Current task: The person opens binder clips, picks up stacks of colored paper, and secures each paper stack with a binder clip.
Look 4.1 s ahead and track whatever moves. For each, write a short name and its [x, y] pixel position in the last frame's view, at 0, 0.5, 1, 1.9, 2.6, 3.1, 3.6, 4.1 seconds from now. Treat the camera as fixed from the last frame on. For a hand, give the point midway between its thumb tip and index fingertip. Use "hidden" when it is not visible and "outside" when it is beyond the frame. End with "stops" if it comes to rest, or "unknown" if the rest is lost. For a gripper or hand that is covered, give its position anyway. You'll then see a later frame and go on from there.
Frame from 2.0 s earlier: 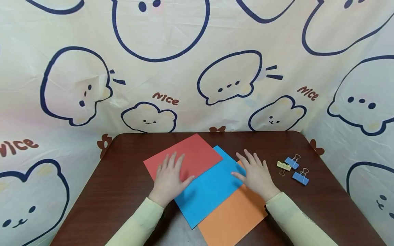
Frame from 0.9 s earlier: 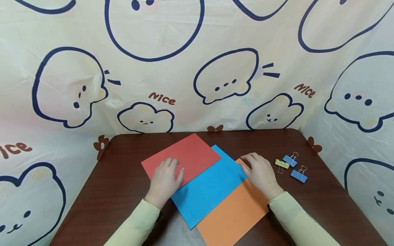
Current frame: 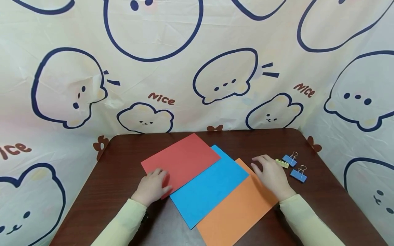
right hand: [248, 163] [253, 161] [267, 157] [277, 164] [275, 168] [275, 170] [276, 166] [279, 165]

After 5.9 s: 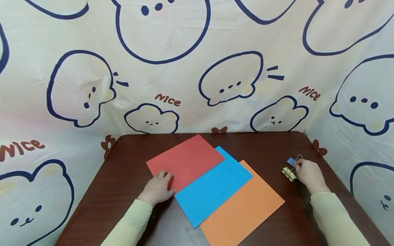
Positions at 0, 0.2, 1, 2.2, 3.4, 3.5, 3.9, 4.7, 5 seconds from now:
yellow binder clip: [289, 174] [289, 174] [289, 173] [287, 172] [281, 170] [280, 170] [279, 171] [277, 174] [277, 174]
right hand: [292, 165] [291, 164] [288, 163] [287, 168] [281, 166] [281, 166] [279, 167] [275, 170] [275, 170]

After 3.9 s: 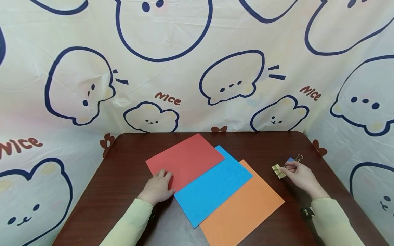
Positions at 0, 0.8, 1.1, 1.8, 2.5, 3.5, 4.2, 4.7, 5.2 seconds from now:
yellow binder clip: [279, 171] [278, 174] [277, 174] [276, 174] [277, 175] [273, 170] [266, 171] [264, 170] [263, 168]
right hand: [279, 167] [275, 170] [275, 170] [274, 170] [273, 173] [274, 170] [268, 171] [267, 168] [266, 167]

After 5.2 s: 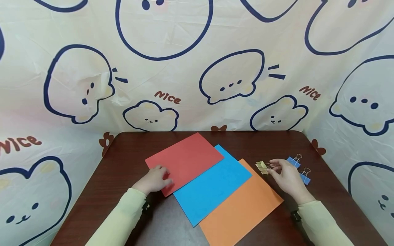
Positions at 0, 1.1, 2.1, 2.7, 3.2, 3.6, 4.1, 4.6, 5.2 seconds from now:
yellow binder clip: [262, 167] [256, 166] stops
left hand: [167, 178] [151, 162] stops
right hand: [265, 166] [260, 166] [259, 166] stops

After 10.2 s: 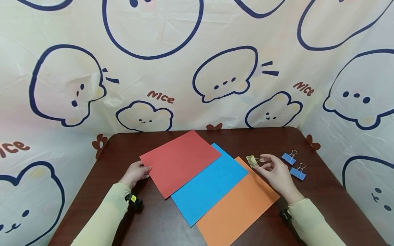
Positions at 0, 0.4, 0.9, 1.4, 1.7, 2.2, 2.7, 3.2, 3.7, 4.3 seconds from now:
yellow binder clip: [252, 161] [249, 162] [248, 162] [249, 163] [249, 161] [244, 158] [241, 156] [239, 155] [238, 155] [236, 156]
red paper stack: [180, 161] [180, 161] [181, 161] [180, 161] [181, 161] [180, 160] [180, 160] [181, 160] [186, 163] [189, 167]
left hand: [147, 166] [147, 166] [147, 166] [147, 166] [146, 165] [146, 165] [145, 164] [145, 162] [150, 161] [153, 160]
right hand: [254, 161] [253, 160] [252, 161] [253, 161] [253, 159] [248, 155] [244, 153] [243, 151] [242, 152] [240, 153]

